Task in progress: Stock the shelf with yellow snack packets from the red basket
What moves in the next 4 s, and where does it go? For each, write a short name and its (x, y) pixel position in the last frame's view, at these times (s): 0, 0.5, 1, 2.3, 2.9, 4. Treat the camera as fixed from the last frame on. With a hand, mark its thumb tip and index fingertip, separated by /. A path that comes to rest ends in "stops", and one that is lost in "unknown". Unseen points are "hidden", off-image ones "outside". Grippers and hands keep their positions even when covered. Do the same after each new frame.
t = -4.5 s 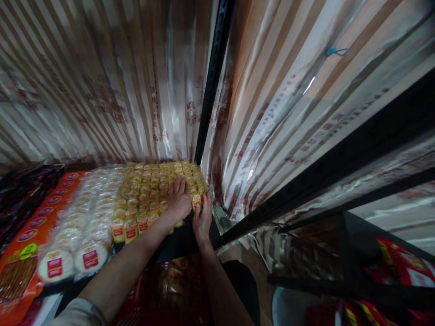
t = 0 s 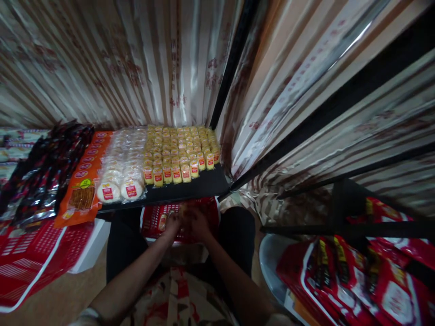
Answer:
yellow snack packet with red label: (184, 216) (183, 224) (185, 217) (203, 166) stops
right hand: (192, 217)/(186, 210) (192, 226)/(186, 215) (192, 228)/(189, 212) (207, 175)/(208, 169) (209, 174)/(206, 170) (213, 173)/(212, 163)

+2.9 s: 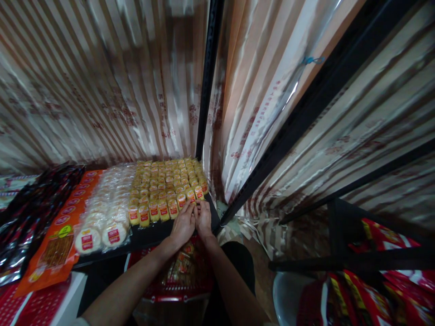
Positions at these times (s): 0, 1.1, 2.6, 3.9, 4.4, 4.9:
right hand: (196, 207)/(194, 202) (200, 205)/(199, 194) (203, 208)/(199, 196) unknown

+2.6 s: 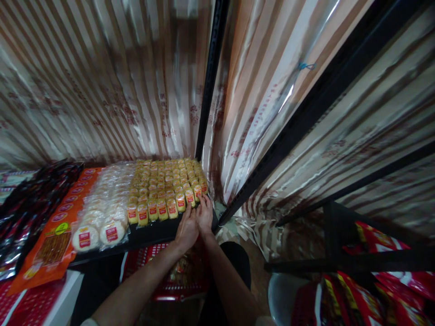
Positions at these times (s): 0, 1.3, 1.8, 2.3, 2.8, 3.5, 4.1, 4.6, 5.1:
yellow snack packet with red label: hidden hidden hidden hidden (179, 259) (183, 257) (183, 246) (193, 232) (195, 227)

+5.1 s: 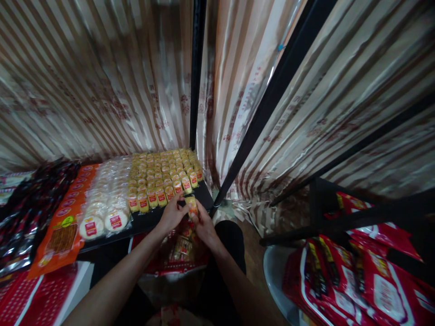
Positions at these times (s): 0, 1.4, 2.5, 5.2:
yellow snack packet with red label: (192, 208) (200, 177) stops
left hand: (189, 205)/(186, 195) (199, 177)/(199, 173) (203, 183)/(203, 179) (181, 242)/(187, 231)

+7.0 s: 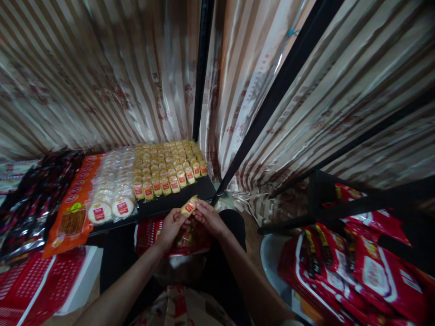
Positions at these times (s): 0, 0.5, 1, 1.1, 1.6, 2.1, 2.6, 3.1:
yellow snack packet with red label: (190, 206) (196, 197) (197, 179) (200, 175) stops
left hand: (189, 213)/(186, 213) (192, 199)/(189, 191) (197, 178)/(196, 172) (200, 176)/(199, 170) (201, 172)/(200, 166) (200, 176)/(202, 172) (199, 180)/(200, 173) (196, 181)/(200, 173)
right hand: (196, 203)/(194, 205) (197, 199)/(196, 189) (200, 193)/(202, 179) (200, 193)/(201, 179) (201, 191)/(201, 177) (200, 188)/(200, 176) (199, 186)/(200, 175) (205, 182)/(204, 171)

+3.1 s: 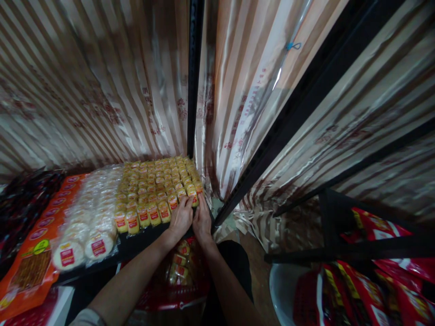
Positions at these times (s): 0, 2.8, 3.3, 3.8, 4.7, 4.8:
yellow snack packet with red label: hidden hidden hidden hidden (180, 250) (182, 240)
left hand: (189, 208)/(194, 196) (174, 265)/(177, 264) (173, 266)/(174, 263) unknown
right hand: (199, 208)/(198, 194) (172, 269)/(175, 266) (174, 268)/(172, 264) (169, 267)/(169, 265) (185, 258)/(183, 250) (190, 249)/(190, 235)

